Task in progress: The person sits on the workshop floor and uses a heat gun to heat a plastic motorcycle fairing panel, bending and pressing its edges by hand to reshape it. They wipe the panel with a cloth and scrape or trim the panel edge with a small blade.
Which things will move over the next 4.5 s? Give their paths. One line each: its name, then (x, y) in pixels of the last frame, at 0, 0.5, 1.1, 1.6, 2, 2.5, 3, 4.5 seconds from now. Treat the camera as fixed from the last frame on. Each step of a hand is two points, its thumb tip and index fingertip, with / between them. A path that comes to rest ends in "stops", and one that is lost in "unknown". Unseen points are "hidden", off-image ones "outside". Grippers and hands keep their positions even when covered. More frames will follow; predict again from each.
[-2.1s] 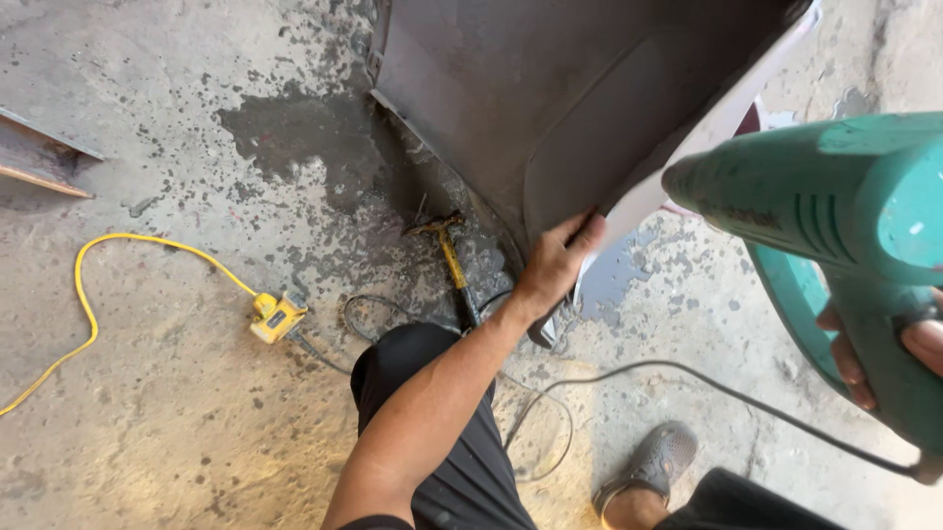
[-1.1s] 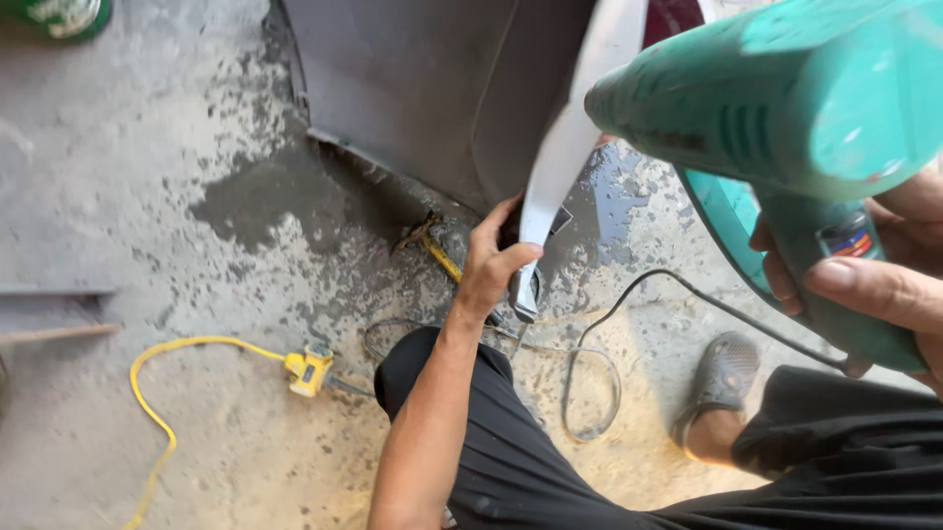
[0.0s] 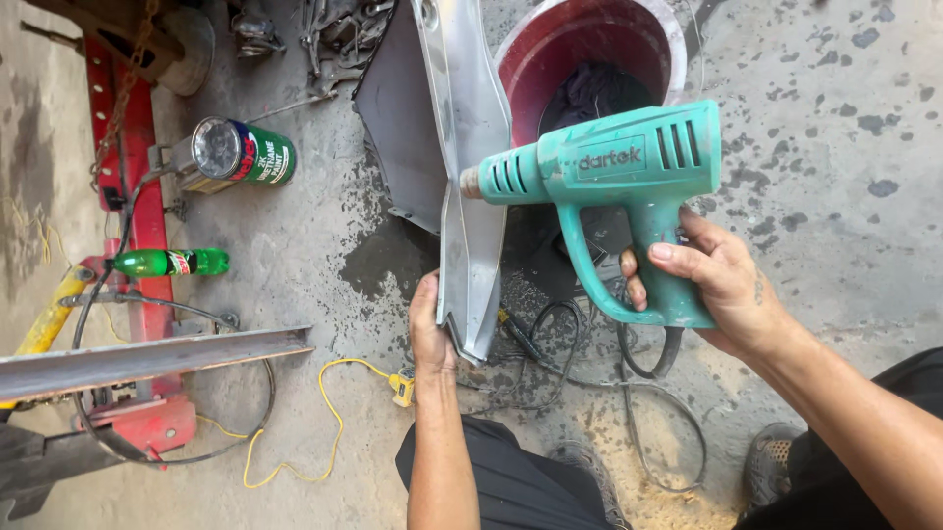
gray plastic fairing panel: (438, 155) (421, 150) (468, 117) (403, 175) (356, 249) (392, 238) (401, 257) (391, 258)
teal heat gun: (619, 184) (630, 176) (718, 86) (646, 136) (447, 199) (481, 194) (511, 193) (490, 201)
left hand: (427, 276)/(449, 263) (485, 297)/(475, 246) (512, 232)/(527, 228) (417, 271)/(394, 283) (367, 313)/(337, 317) (394, 308)/(365, 303) (377, 293)/(361, 289) (367, 292)/(358, 287)
right hand: (655, 252)/(632, 223) (659, 255)/(646, 215) (829, 191)/(837, 177) (704, 248)/(710, 211) (476, 245)/(471, 209) (499, 215)/(495, 210) (537, 207)/(532, 206) (509, 218)/(505, 212)

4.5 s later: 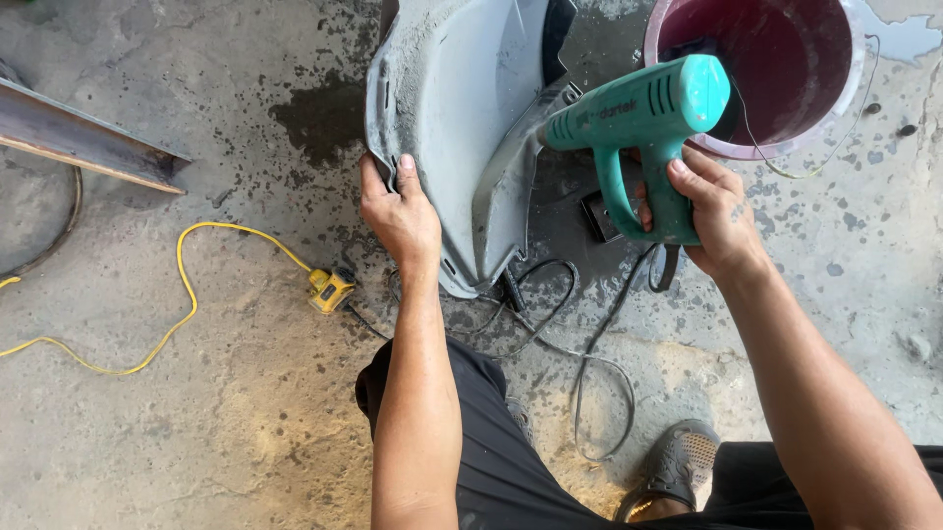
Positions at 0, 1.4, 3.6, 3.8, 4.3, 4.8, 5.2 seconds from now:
gray plastic fairing panel: (460, 130) (476, 123) (414, 99) (388, 106) (393, 108) (399, 78) (403, 78)
teal heat gun: (648, 130) (630, 115) (626, 94) (664, 125) (657, 109) (624, 137) (614, 144)
left hand: (406, 156)/(387, 143) (425, 147)/(411, 128) (382, 201)/(367, 204) (383, 210)/(384, 207) (393, 216)/(400, 209) (368, 208)/(377, 201) (351, 198)/(370, 192)
right hand: (674, 159)/(644, 150) (663, 139)/(635, 128) (662, 150)/(648, 148) (692, 180)/(664, 159) (679, 154)/(651, 145) (642, 183)/(615, 176) (636, 189)/(609, 182)

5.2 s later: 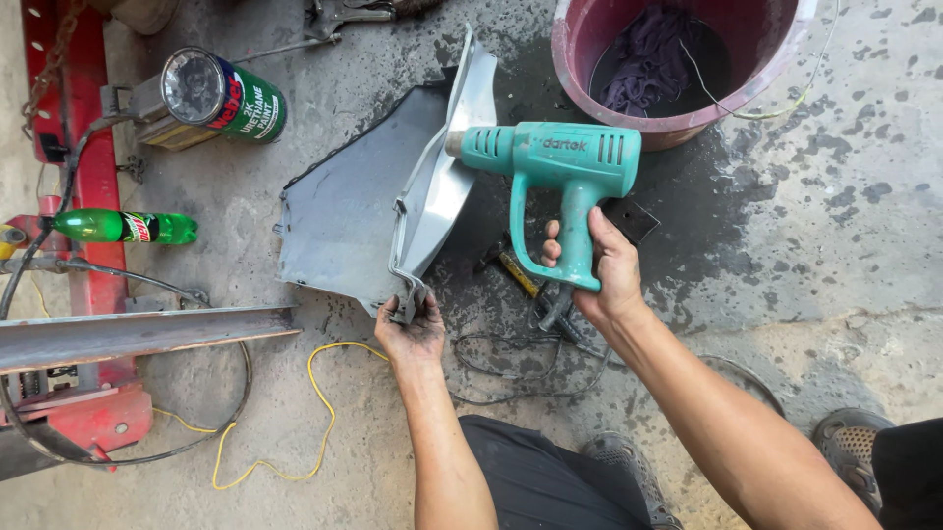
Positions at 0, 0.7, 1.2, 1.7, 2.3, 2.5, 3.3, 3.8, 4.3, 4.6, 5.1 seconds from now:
gray plastic fairing panel: (390, 191) (394, 197) (393, 200) (395, 219) (401, 213) (401, 211) (407, 215) (421, 206) stops
teal heat gun: (557, 172) (574, 166) (576, 176) (562, 211) (567, 232) (566, 250) (593, 244) (580, 239) (583, 231) (575, 245) (711, 215)
left hand: (389, 299)/(403, 287) (400, 307)/(417, 295) (413, 316)/(422, 307) (414, 329)/(425, 326) (413, 335)/(427, 340) (416, 335)/(428, 344) (413, 322)/(427, 325) (418, 240)/(389, 233) (404, 242)/(380, 228) (388, 243)/(369, 232) (444, 242)/(418, 238)
right hand: (598, 203)/(571, 206) (612, 197)/(585, 202) (616, 207)/(590, 213) (605, 235)/(580, 243) (600, 263)/(572, 266) (600, 276)/(573, 277) (624, 271)/(598, 273) (614, 267)/(587, 269) (615, 263)/(588, 265) (610, 272)/(582, 274) (706, 268)/(686, 255)

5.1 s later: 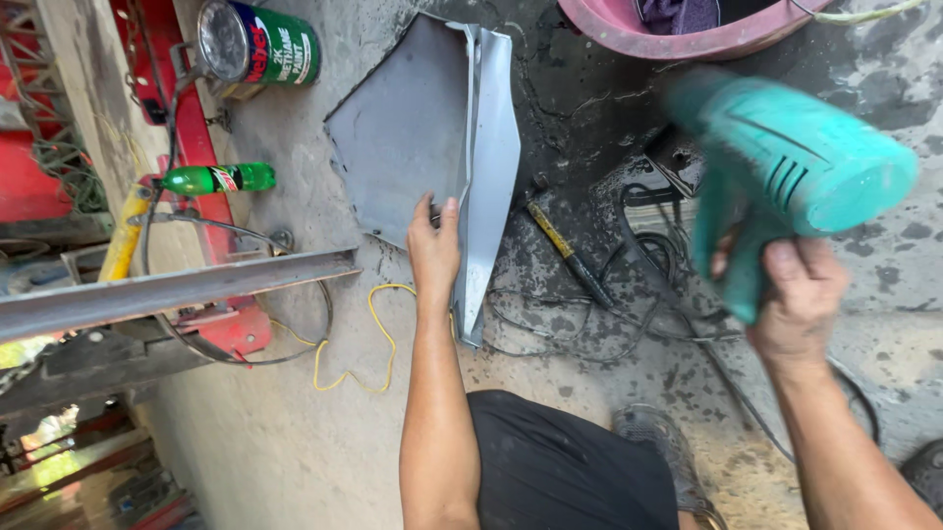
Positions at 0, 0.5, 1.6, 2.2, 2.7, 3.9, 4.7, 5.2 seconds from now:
gray plastic fairing panel: (427, 155) (422, 156) (427, 189) (437, 191) (427, 187) (442, 201) (443, 212) (444, 200)
teal heat gun: (781, 169) (797, 136) (784, 154) stops
small black metal block: (675, 156) (675, 156) (675, 156) (675, 156) (675, 156) (677, 141) (540, 151) (551, 143)
left hand: (448, 199)/(426, 192) (473, 186)/(467, 205) (477, 245)/(466, 252) (491, 235)/(492, 250) (495, 236)/(502, 248) (549, 210)/(526, 166) (556, 196)/(557, 160) (567, 183)/(546, 140)
right hand: (765, 244)/(747, 219) (756, 237)/(770, 188) (504, 177)/(502, 166) (494, 209)/(512, 189) (511, 182)/(523, 164) (681, 165)/(698, 98) (539, 168)/(540, 152) (552, 164)/(550, 144)

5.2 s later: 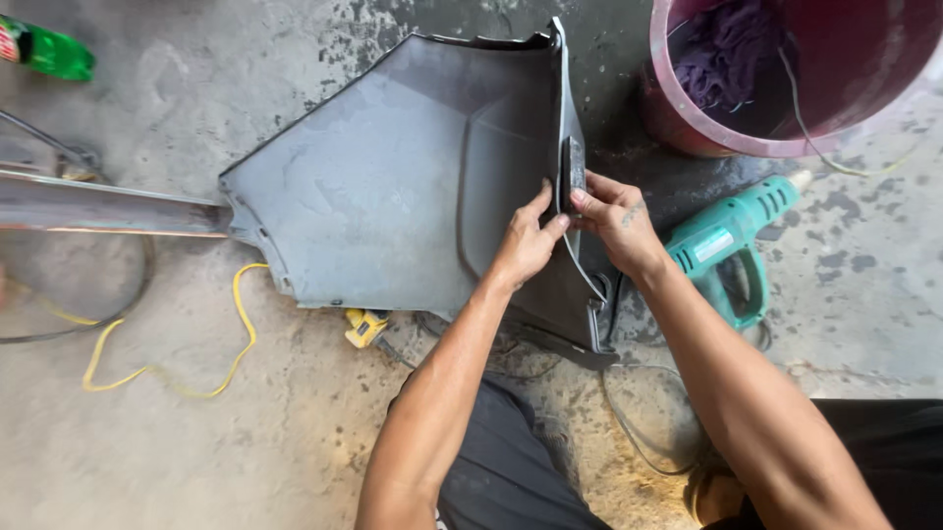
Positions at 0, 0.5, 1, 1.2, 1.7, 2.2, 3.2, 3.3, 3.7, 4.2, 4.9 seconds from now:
gray plastic fairing panel: (435, 188) (451, 209) (446, 176) (437, 184) (424, 204) (421, 203) (420, 207) (419, 205) (413, 204) (419, 200) (433, 168)
small black metal block: (573, 174) (572, 165) (559, 184) (564, 186) (573, 196) (572, 208) (569, 140) (568, 139) (568, 142) (570, 143) (547, 152)
left hand: (568, 212)/(554, 169) (573, 208)/(551, 173) (542, 212)/(539, 194) (543, 214)/(545, 194) (557, 206)/(549, 189) (556, 206)/(551, 186) (554, 176)/(558, 163) (555, 180)/(559, 165) (547, 167)/(565, 157) (543, 162)/(553, 156) (709, 97)/(737, 63)
right hand: (574, 193)/(565, 173) (573, 185)/(562, 153) (573, 205)/(564, 167) (571, 208)/(563, 170) (579, 221)/(566, 185) (582, 233)/(567, 189) (569, 155)/(557, 133) (568, 151)/(556, 130) (569, 154)/(560, 132) (570, 152)/(559, 132) (568, 154)/(547, 133)

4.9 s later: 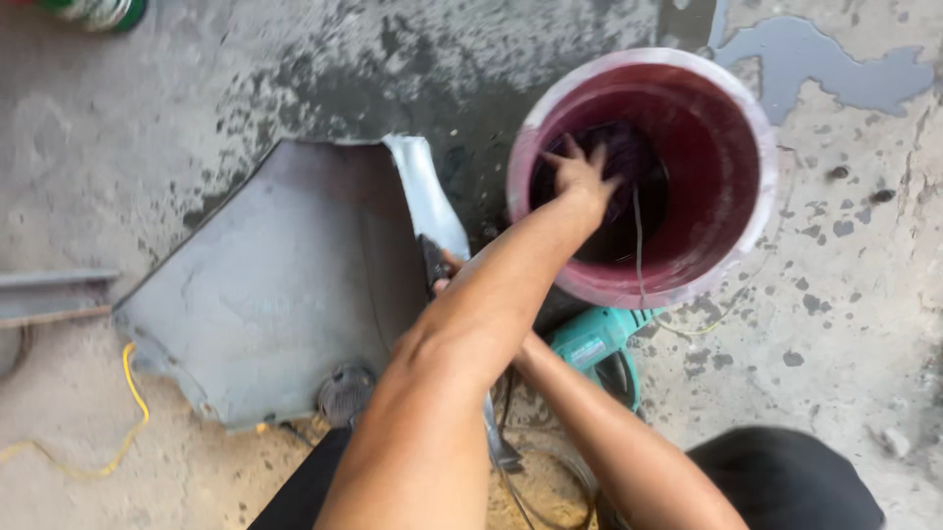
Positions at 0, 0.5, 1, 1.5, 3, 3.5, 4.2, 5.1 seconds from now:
small black metal block: (433, 262) (426, 255) (419, 249) hidden (434, 244) (436, 245) (437, 230) (432, 220)
purple cloth: (611, 155) (579, 195) (588, 199) (404, 241) (427, 291) (427, 252) (430, 285) (407, 249)
left hand: (593, 204)/(620, 170) (586, 170)/(584, 155) (570, 196)/(581, 175) (373, 265)/(385, 251) (438, 297)/(437, 285) (436, 261)/(438, 247) (441, 292)/(444, 283) (425, 273)/(404, 251)
right hand: (446, 275)/(435, 241) (433, 290)/(435, 273) (436, 286)/(440, 262) (453, 279)/(439, 275) (435, 260)/(440, 228) (434, 262)/(435, 229) (435, 245)/(439, 215) (431, 241)/(431, 210)

